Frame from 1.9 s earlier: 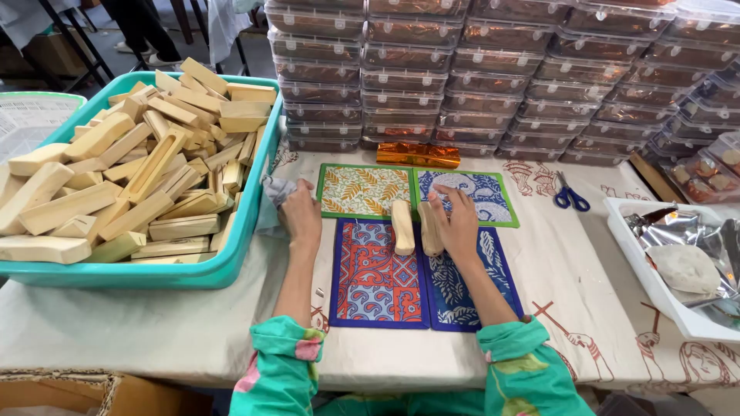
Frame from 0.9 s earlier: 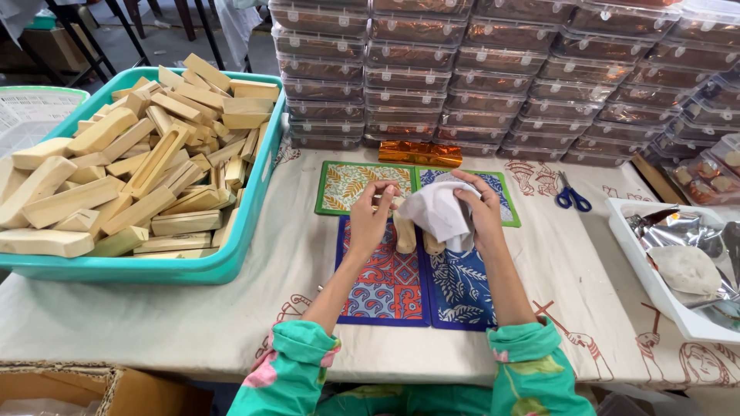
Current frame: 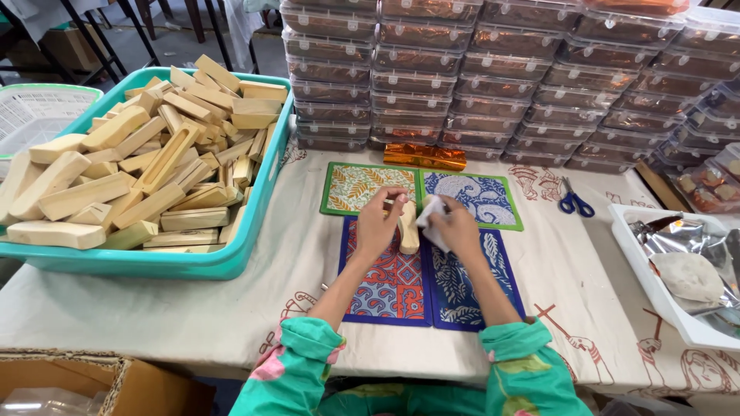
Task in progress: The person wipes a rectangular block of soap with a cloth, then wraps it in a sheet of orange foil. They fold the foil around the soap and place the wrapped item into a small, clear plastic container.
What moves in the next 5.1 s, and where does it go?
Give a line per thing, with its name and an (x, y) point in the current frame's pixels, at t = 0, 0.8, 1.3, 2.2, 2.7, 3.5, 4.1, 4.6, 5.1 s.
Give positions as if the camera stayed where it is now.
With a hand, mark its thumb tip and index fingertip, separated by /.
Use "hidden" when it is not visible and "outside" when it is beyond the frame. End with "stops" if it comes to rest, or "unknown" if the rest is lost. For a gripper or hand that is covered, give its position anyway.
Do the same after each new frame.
white wiping cloth: (434, 222) (440, 221) (448, 226) (430, 205) (430, 204) (452, 211) (418, 229) (459, 208) (427, 227)
cream soap block: (433, 218) (424, 186) (430, 210) (444, 216) (445, 215) (435, 211) (413, 187) (451, 219) (415, 188)
left hand: (403, 197)/(404, 192) (433, 227)/(435, 206) (422, 211)/(419, 193) (446, 242)/(418, 182) (449, 250)/(433, 190) (421, 216)/(425, 189) (425, 226)/(390, 168) (435, 231)/(436, 210) (431, 228)/(390, 169)
right hand: (432, 218)/(438, 197) (451, 201)/(445, 191) (462, 191)/(451, 194) (462, 190)/(449, 188) (468, 192)/(449, 192) (464, 190)/(458, 188) (422, 204)/(416, 193) (475, 190)/(468, 188) (430, 202)/(422, 194)

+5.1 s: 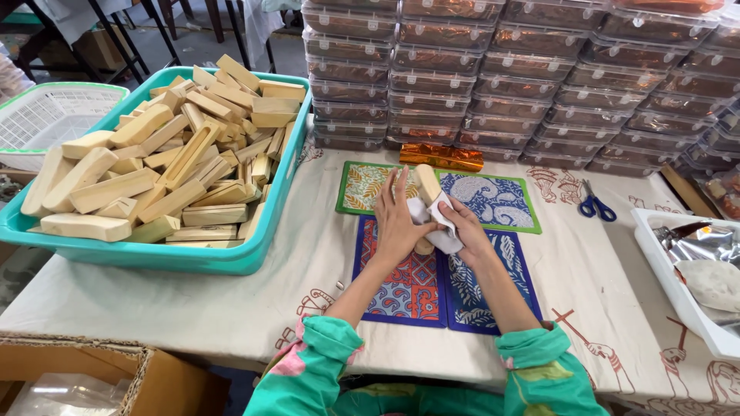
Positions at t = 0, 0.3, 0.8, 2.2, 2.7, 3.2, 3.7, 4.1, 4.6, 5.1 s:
white wiping cloth: (439, 226) (464, 215) (445, 221) (439, 211) (466, 214) (443, 205) (454, 218) (453, 202) (449, 227) (474, 192)
cream soap block: (429, 187) (448, 206) (453, 205) hidden hidden hidden hidden hidden hidden (457, 233)
cream soap block: (423, 244) (423, 244) (423, 244) (466, 199) (443, 197) (467, 205) (436, 195) (472, 219) (430, 198) (480, 224)
left hand: (444, 227)/(404, 168) (430, 207)/(421, 181) (457, 233)/(435, 183) (454, 232)/(428, 177) (430, 202)/(416, 170) (462, 242)/(422, 173) (433, 205)/(418, 172) (466, 258)/(454, 198) (441, 224)/(426, 174) (470, 250)/(464, 224)
right hand: (443, 202)/(435, 193) (473, 193)/(464, 194) (461, 198)/(450, 196) (464, 191)/(460, 186) (466, 192)/(459, 194) (481, 189)/(464, 189) (459, 194)/(451, 196) (487, 190)/(470, 192) (449, 199)/(440, 208) (502, 183)/(489, 183)

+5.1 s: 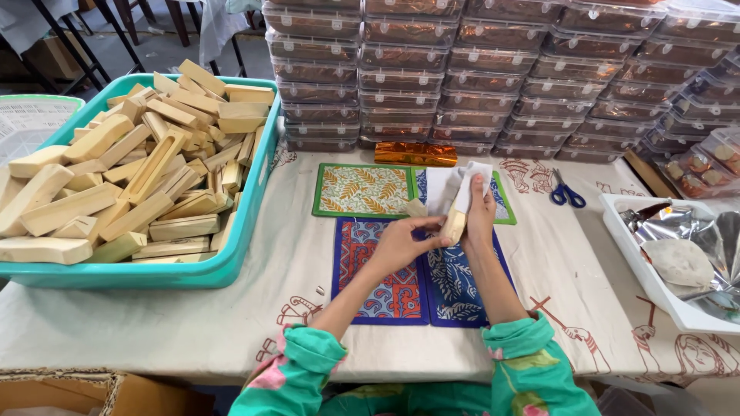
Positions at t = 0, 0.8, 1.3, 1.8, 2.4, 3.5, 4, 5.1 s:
white wiping cloth: (451, 187) (425, 212) (452, 191) (391, 200) (280, 189) (283, 201) stops
cream soap block: (417, 210) (417, 210) (417, 210) (417, 210) (417, 210) (417, 210) (417, 210) (432, 225)
cream soap block: (456, 220) (427, 201) (442, 216) (442, 216) (432, 210) (433, 208) (444, 194) (394, 208)
left hand: (450, 244)/(443, 219) (426, 231)/(406, 181) (426, 237)/(418, 217) (391, 200)/(380, 183) (308, 202)/(305, 201) (397, 207)/(410, 200) (387, 196)/(403, 190) (399, 206)/(385, 195)
right hand: (479, 176)/(466, 177) (424, 200)/(427, 203) (459, 183)/(466, 169) (437, 196)/(406, 184) (426, 211)/(432, 197) (432, 212)/(438, 199) (444, 207)/(444, 191) (425, 218)/(427, 195)

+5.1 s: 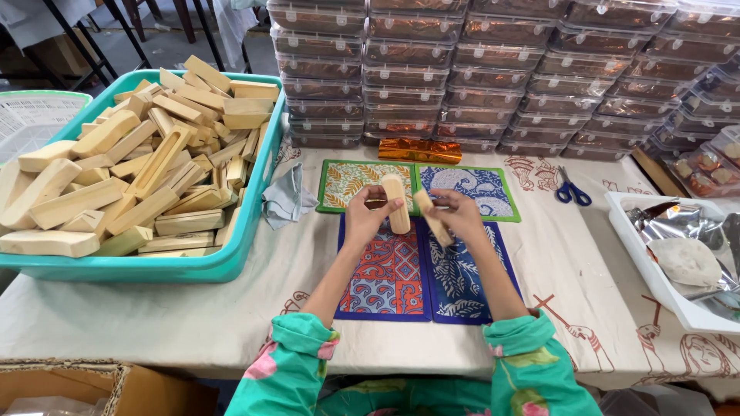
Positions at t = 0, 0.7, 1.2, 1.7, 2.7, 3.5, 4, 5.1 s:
cream soap block: (432, 218) (424, 206) (418, 206) (421, 213) (416, 227) (417, 228) (415, 225) (410, 226)
cream soap block: (395, 203) (408, 209) (403, 203) (408, 202) (415, 216) (415, 217) (413, 214) (401, 214)
crinkled silver foil sheet: (698, 230) (698, 230) (698, 230) (698, 230) (698, 230) (698, 230) (698, 230) (721, 234)
left hand: (401, 202)/(387, 192) (411, 210)/(404, 193) (404, 205)/(402, 191) (414, 214)/(411, 189) (401, 234)/(407, 202) (398, 236)/(405, 201) (397, 232)/(398, 197) (401, 226)/(393, 198)
right hand: (427, 215)/(429, 192) (426, 200)/(433, 180) (420, 201)/(428, 180) (419, 202)/(427, 182) (433, 232)/(428, 205) (433, 234)/(428, 204) (433, 233)/(428, 204) (721, 251)/(734, 261)

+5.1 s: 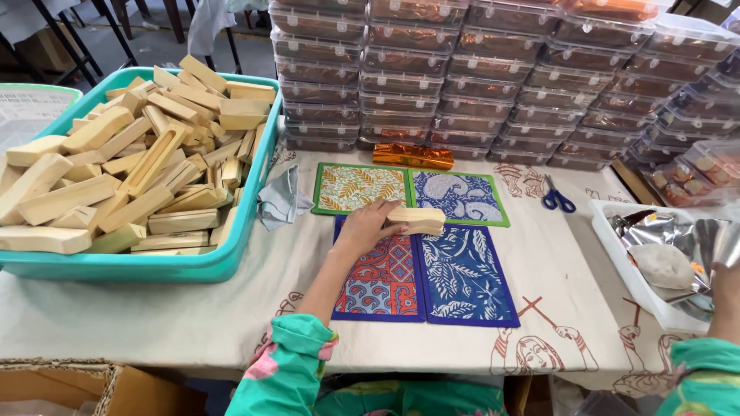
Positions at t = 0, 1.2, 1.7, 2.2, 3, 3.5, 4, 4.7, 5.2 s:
orange foil sheet with silver back: (638, 218) (638, 218) (638, 218) (638, 218) (638, 218) (638, 218) (638, 218) (638, 218) (653, 218)
crinkled silver foil sheet: (708, 243) hidden hidden (708, 233) (680, 240) (701, 237) (712, 231) (701, 234) (727, 254)

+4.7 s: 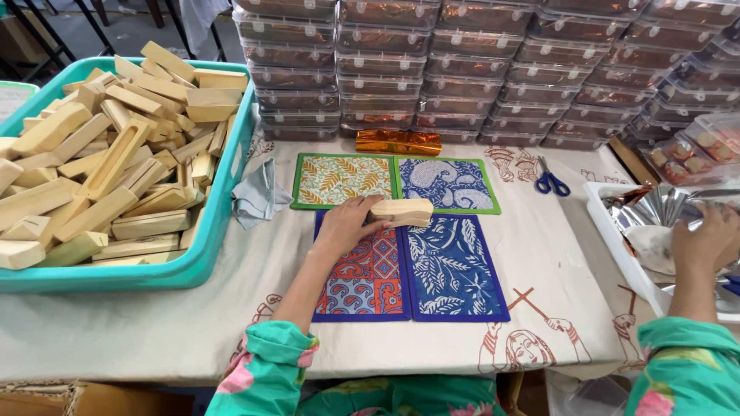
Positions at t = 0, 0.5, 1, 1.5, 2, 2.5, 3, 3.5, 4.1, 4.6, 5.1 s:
cream soap block: (404, 220) (403, 218) (403, 218) (404, 218) (405, 218) (407, 220) (406, 222) (404, 220) (402, 218) (401, 216) (448, 194)
cream soap block: (402, 208) (402, 206) (402, 206) (403, 206) (403, 206) (407, 208) (405, 211) (404, 209) (402, 207) (403, 205) (452, 182)
orange foil sheet with silver back: (630, 201) (640, 193) (644, 193) (641, 203) (659, 190) (476, 102) (405, 161) (403, 192) (363, 94) (360, 173) (371, 174)
crinkled silver foil sheet: (682, 210) (709, 231) stops
left hand: (390, 223)/(379, 195) (389, 224)/(379, 195) (389, 225)/(379, 194) (390, 226)/(379, 195) (391, 226)/(380, 194) (393, 197)/(383, 162) (361, 169)/(348, 160) (386, 172)/(376, 129) (397, 132)/(433, 101) (383, 190)/(403, 145) (386, 218)/(409, 172)
right hand: (682, 222)/(700, 209) (610, 202)/(621, 207) (613, 207)/(623, 202) (638, 207)/(644, 200) (700, 170)/(715, 168) (531, 126)/(539, 113) (452, 169)/(457, 158) (448, 176)/(453, 164) (401, 224)/(404, 183) (416, 228)/(411, 198) (454, 205)/(457, 179)

